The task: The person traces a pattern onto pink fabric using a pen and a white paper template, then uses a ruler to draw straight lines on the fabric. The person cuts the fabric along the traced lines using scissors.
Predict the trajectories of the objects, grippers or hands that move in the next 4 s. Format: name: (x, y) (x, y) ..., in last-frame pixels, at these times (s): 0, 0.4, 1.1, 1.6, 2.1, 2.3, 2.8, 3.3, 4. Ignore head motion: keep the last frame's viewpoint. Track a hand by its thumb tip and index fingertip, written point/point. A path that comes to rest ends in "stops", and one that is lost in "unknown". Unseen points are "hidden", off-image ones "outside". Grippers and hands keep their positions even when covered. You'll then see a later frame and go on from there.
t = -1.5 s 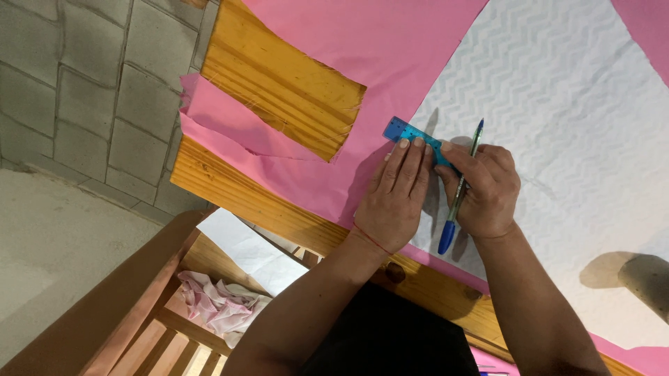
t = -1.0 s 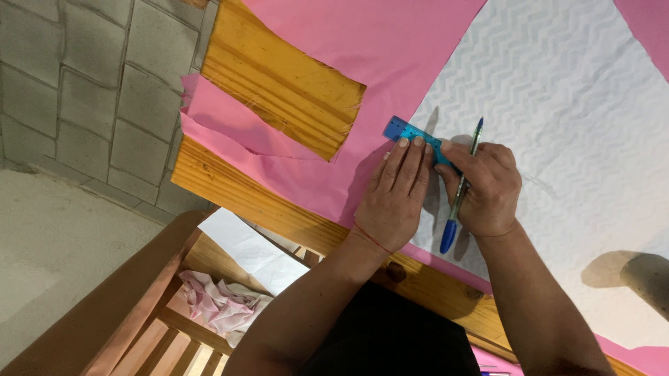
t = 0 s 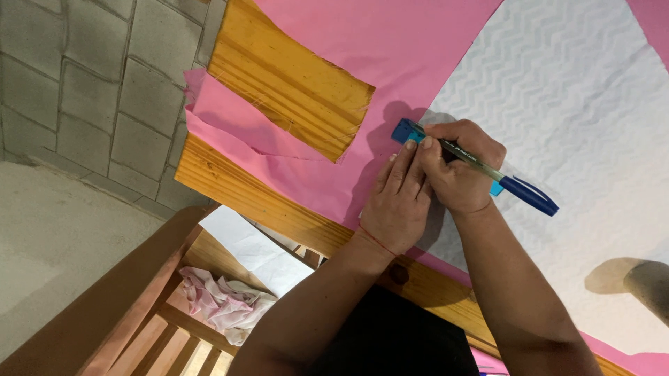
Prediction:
blue plastic ruler: (447, 159) (446, 158) (447, 158) (451, 157) (489, 94) (502, 72) (505, 65) (512, 65) (513, 62)
blue ballpoint pen: (487, 170) (485, 169) (486, 168) (492, 189) (521, 143) (539, 120) (538, 120) (542, 120) (546, 118)
left hand: (427, 181)/(438, 156) (430, 181)/(437, 156) (429, 182)/(438, 157) (426, 184)/(439, 151) (425, 185)/(451, 154) (426, 182)/(447, 151) (514, 116)/(530, 83) (500, 98)/(519, 68) (500, 97)/(514, 64)
right hand: (428, 134)/(429, 128) (427, 132)/(426, 130) (427, 132)/(426, 130) (469, 147)/(459, 133) (498, 112)/(507, 96) (513, 87)/(527, 70) (515, 84)/(527, 72) (520, 89)/(531, 70) (532, 81)/(538, 70)

